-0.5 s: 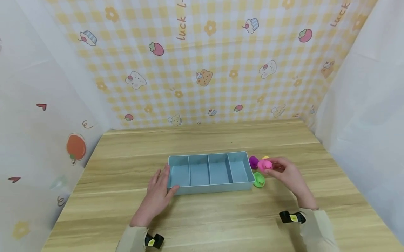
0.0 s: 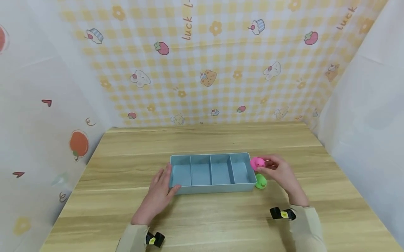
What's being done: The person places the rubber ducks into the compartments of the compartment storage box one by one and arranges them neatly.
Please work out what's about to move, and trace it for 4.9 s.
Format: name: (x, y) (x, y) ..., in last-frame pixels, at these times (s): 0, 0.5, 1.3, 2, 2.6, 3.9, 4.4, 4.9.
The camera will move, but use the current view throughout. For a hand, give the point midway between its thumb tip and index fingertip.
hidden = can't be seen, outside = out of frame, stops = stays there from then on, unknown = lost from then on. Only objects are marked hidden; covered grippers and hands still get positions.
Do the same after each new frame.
pink rubber duck: (257, 164) (246, 164) (234, 163) (221, 162) (207, 162) (180, 171) (179, 175) (179, 175)
right hand: (257, 164) (246, 165) (232, 164) (220, 163) (205, 163) (175, 173) (175, 176) (176, 176)

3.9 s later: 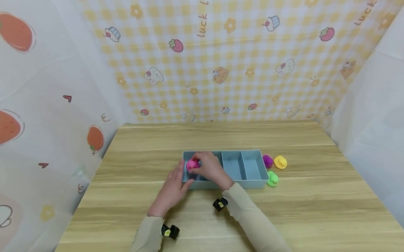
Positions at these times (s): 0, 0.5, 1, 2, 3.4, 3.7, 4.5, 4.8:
right hand: (187, 168) (188, 171) (188, 172) (197, 166) (223, 163) (230, 163) (258, 166) (267, 168)

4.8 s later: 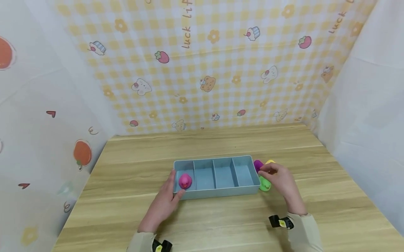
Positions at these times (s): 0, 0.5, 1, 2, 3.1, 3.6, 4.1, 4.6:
green rubber duck: (264, 184) (264, 184) (265, 183) (267, 179) (258, 168) (249, 167) (239, 167) (230, 168)
right hand: (258, 173) (261, 181) (260, 184) (266, 180) (256, 167) (247, 167) (238, 168) (228, 169)

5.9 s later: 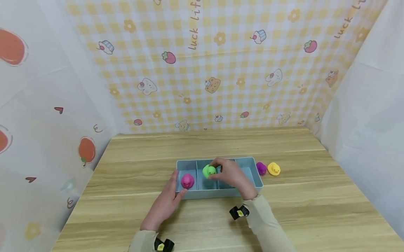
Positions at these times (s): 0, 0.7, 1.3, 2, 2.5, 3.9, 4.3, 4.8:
green rubber duck: (210, 172) (206, 177) (205, 180) stops
right hand: (206, 174) (202, 179) (202, 182) (202, 178) (209, 174) (252, 165) (259, 163) (266, 162)

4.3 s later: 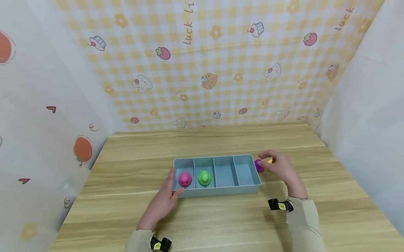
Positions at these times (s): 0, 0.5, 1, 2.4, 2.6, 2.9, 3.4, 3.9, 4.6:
yellow rubber duck: (271, 162) (271, 162) (273, 165) (273, 163) (272, 162) (272, 161) (267, 159) (256, 159) (241, 161)
right hand: (257, 160) (265, 159) (270, 162) (271, 164) (271, 164) (270, 161) (265, 158) (254, 159) (238, 162)

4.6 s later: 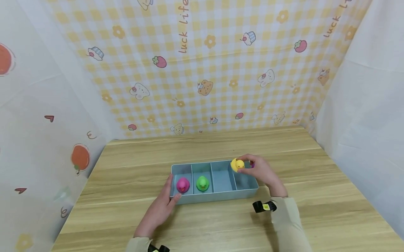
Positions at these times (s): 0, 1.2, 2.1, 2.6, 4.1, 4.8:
yellow rubber duck: (237, 165) (221, 179) stops
right hand: (235, 167) (219, 183) (218, 182) (221, 175) (256, 166) (254, 171)

